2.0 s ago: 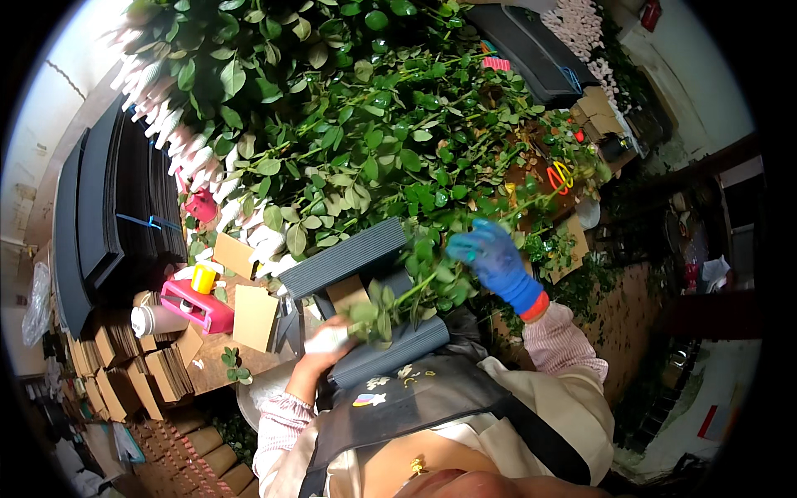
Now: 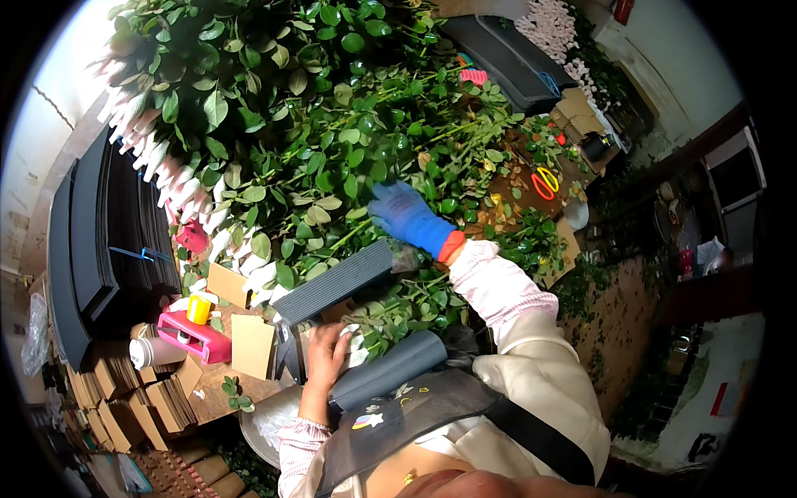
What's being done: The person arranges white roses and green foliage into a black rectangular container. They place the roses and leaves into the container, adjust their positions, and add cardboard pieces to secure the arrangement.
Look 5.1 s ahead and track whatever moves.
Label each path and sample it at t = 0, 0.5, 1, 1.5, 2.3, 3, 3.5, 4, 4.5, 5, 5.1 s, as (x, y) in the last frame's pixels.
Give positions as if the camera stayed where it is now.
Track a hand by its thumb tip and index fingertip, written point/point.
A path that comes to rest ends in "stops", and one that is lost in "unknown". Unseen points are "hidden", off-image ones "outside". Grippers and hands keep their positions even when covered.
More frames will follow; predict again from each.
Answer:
leafy rose stem: hidden (368, 185) (431, 276) hidden hidden hidden hidden hidden hidden hidden hidden
white mesh bud sleeves: hidden hidden hidden hidden hidden (339, 319) (347, 328) (348, 333) (343, 350) (346, 367) (345, 366)
left hand: (349, 338)/(343, 326) (347, 333)/(344, 327) (345, 333)/(326, 314) (338, 323)/(327, 315) (351, 324)/(346, 314) (336, 319)/(336, 325) (336, 323)/(332, 326) (342, 334)/(338, 338) (348, 345)/(342, 349) (354, 368)/(345, 364) (352, 363)/(345, 363)
right hand: (378, 218)/(374, 211) (399, 174)/(379, 163) (442, 275)/(434, 270) (418, 230)/(410, 224) (455, 245)/(449, 233) (382, 299)/(378, 284) (379, 303)/(374, 285) (381, 316)/(376, 286) (389, 328)/(383, 294) (385, 347)/(387, 338) (384, 346)/(386, 338)

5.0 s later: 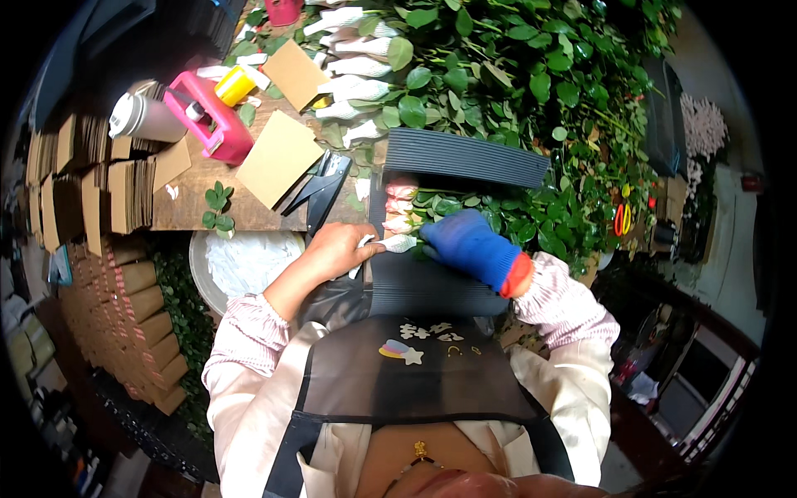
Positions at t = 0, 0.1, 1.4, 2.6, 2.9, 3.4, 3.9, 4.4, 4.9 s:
left hand: (382, 250)/(371, 239) (383, 244)/(372, 238) (404, 234)/(386, 194) (399, 216)/(375, 176) (403, 203)/(388, 181) (399, 198)/(379, 180) (399, 200)/(385, 183) (399, 200)/(379, 173) (159, 0)/outside
right hand: (427, 248)/(431, 240) (424, 245)/(429, 238) (423, 237)/(424, 225) (415, 202)/(423, 197) (420, 205)/(425, 201) (408, 192)/(414, 176) (384, 190)/(391, 171) (395, 203)/(401, 187) (418, 289)/(403, 255)

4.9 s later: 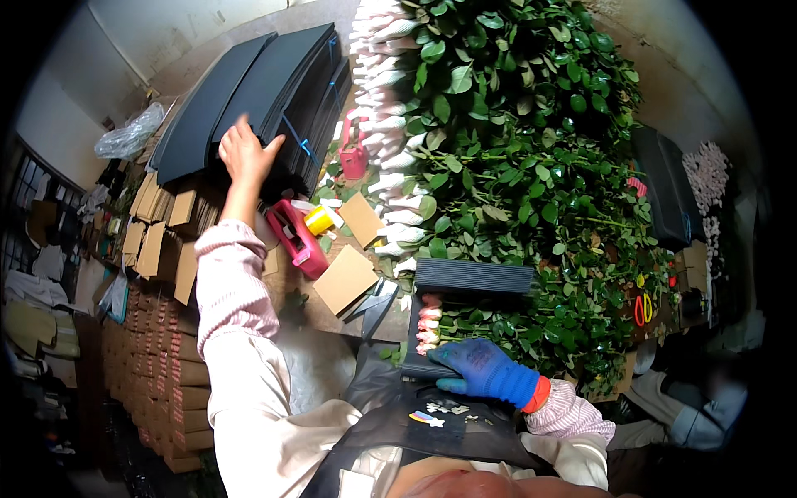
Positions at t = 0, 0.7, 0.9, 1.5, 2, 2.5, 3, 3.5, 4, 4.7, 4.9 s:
curled black corrugated wrapper: (466, 326) (453, 377) stops
black corrugated sheet: (212, 106) (435, 235) (485, 248) (473, 257) (463, 275) (453, 277) (449, 274) (463, 277) (481, 272) (480, 280) (484, 284)
brown cardboard piece: (345, 279) (345, 279) (345, 279) (345, 279) (345, 279) (339, 279) (355, 322) (442, 326) (455, 322) (458, 344) (462, 340)
left hand: (271, 137)/(245, 117) (418, 335)/(401, 314) (412, 325)/(406, 333) (440, 338)/(449, 321) (451, 343)/(456, 313) (452, 343)/(460, 321) (451, 342)/(462, 321) (427, 334)/(436, 312) (433, 336)/(432, 330) (425, 337)/(426, 329) (427, 345)/(429, 329)
right hand: (442, 381)/(432, 355) (488, 307)/(490, 312) (502, 329)/(507, 335) (454, 360)/(447, 350) (448, 296)/(447, 275) (350, 295)/(339, 272) (393, 340)/(378, 321) (456, 321)/(462, 334) (493, 315)/(490, 308) (629, 298)/(632, 284) (638, 314)/(640, 298)

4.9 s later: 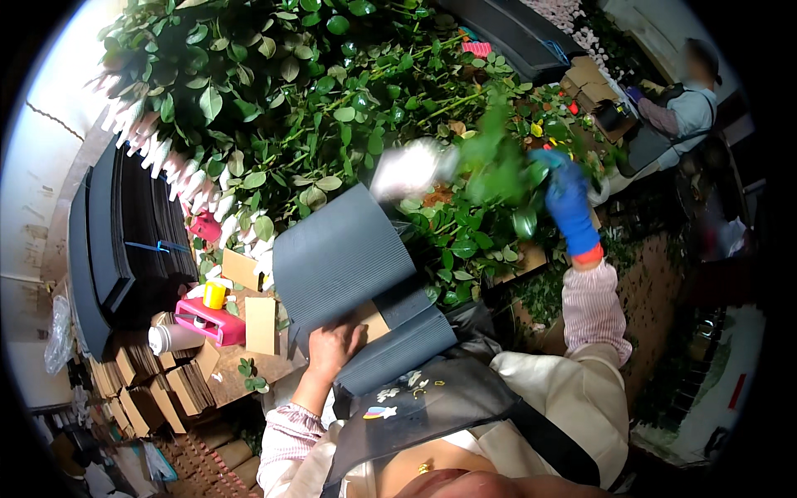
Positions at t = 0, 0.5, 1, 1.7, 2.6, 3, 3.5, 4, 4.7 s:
black corrugated sheet: (346, 264) (327, 267) stops
brown cardboard piece: (371, 321) (346, 315) (346, 315) (346, 315) (346, 315) (346, 315) hidden hidden hidden
leafy rose stem: (498, 159) (447, 288) (435, 295) (435, 295) (435, 295) hidden hidden hidden hidden
leafy rose stem: hidden hidden hidden hidden (370, 100) (453, 254) (435, 284) hidden hidden
leafy rose stem: hidden hidden hidden hidden hidden hidden hidden (389, 150) (392, 206)
left hand: (363, 332)/(355, 318) (368, 342)/(361, 326) (370, 344)/(363, 329) (374, 344)/(367, 330) (370, 341)/(364, 327) (368, 339)/(344, 307) (363, 330)/(358, 313) stops
right hand: (545, 171)/(535, 156) (465, 282)/(457, 269) (367, 181)/(360, 192) (319, 90)/(315, 75) (412, 115)/(393, 104) (499, 240)/(471, 236) (369, 100)/(351, 74) (475, 145)/(465, 123) (467, 166)/(446, 139)

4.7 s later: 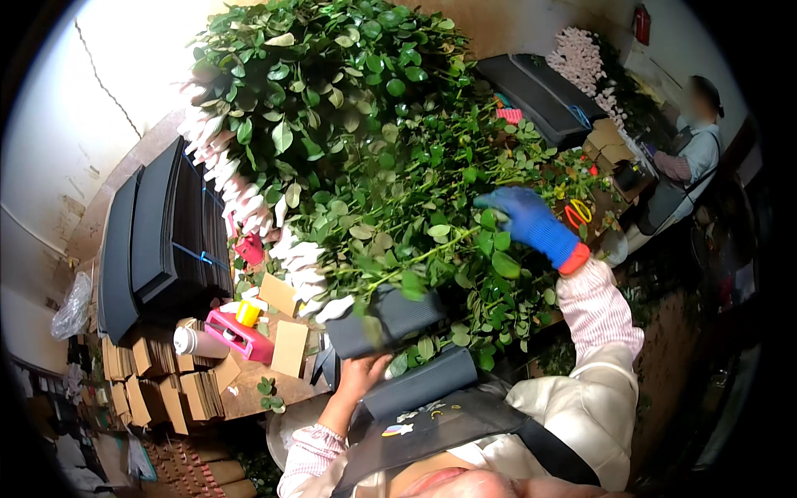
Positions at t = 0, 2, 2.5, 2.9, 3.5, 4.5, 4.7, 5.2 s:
leafy rose stem: hidden hidden (363, 192) (431, 235) (382, 230) hidden hidden hidden
left hand: (387, 358)/(386, 351) (383, 351)/(375, 336) (384, 353)/(376, 337) (385, 350)/(377, 339) (383, 347)/(373, 331) (390, 349)/(386, 333) (390, 343)/(380, 328) (354, 341)/(360, 337)
right hand: (496, 222)/(480, 197) (473, 258)/(461, 245) (393, 191)/(388, 181) (487, 199)/(468, 185) (425, 203)/(404, 199) (409, 337)/(404, 315) (416, 321)/(416, 307) (418, 322)/(411, 302)

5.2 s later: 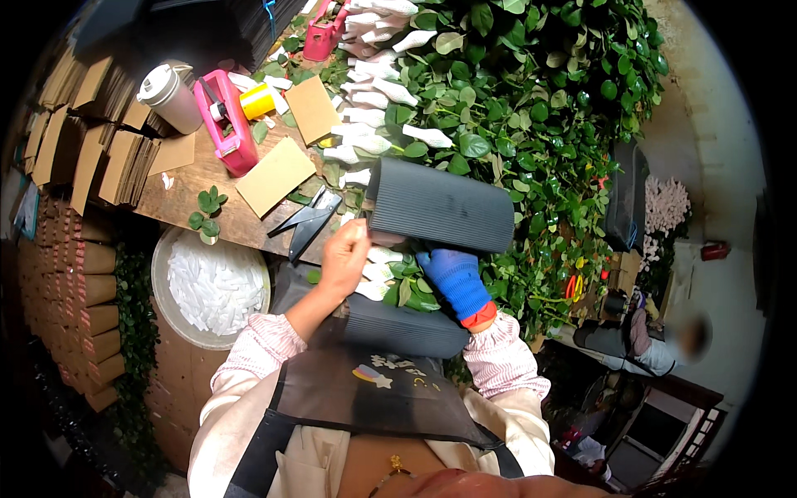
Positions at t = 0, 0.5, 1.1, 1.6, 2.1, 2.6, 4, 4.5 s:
pink rose: hidden (391, 231) (388, 235) (392, 240) (388, 245) (390, 245) (496, 351) hidden
white mesh bud sleeves: (380, 239) (372, 234) (347, 237) (351, 270) (355, 281) (334, 262) hidden hidden
left hand: (361, 228)/(370, 228) (354, 224)/(350, 229) (350, 242)/(343, 250) (361, 266)/(350, 274) (373, 291)/(358, 287) (330, 255)/(322, 268) (200, 328)/(184, 319) (260, 279)/(249, 290)
right hand: (416, 251)/(425, 228) (407, 254)/(421, 253) (403, 264)/(424, 258) (401, 280)/(426, 258) (399, 300)/(426, 249) (400, 294)/(424, 252) (504, 349)/(504, 321) (517, 167)/(519, 157)

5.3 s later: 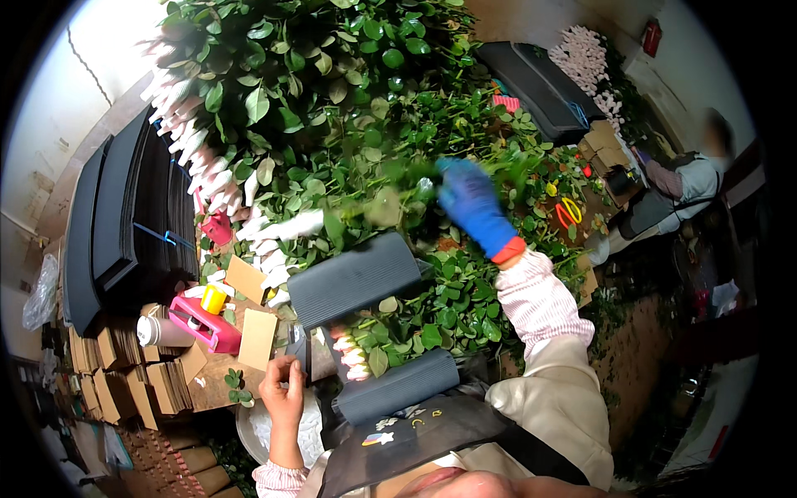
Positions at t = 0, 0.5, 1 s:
leafy rose stem: (405, 195) (393, 319) (414, 300)
white mesh bud sleeve: (294, 227) (324, 351) hidden
left hand: (295, 362)/(292, 360) (302, 361)/(311, 341) (305, 426)/(294, 429)
right hand: (445, 196)/(440, 183) (492, 272)/(460, 257) (473, 280)/(460, 266)

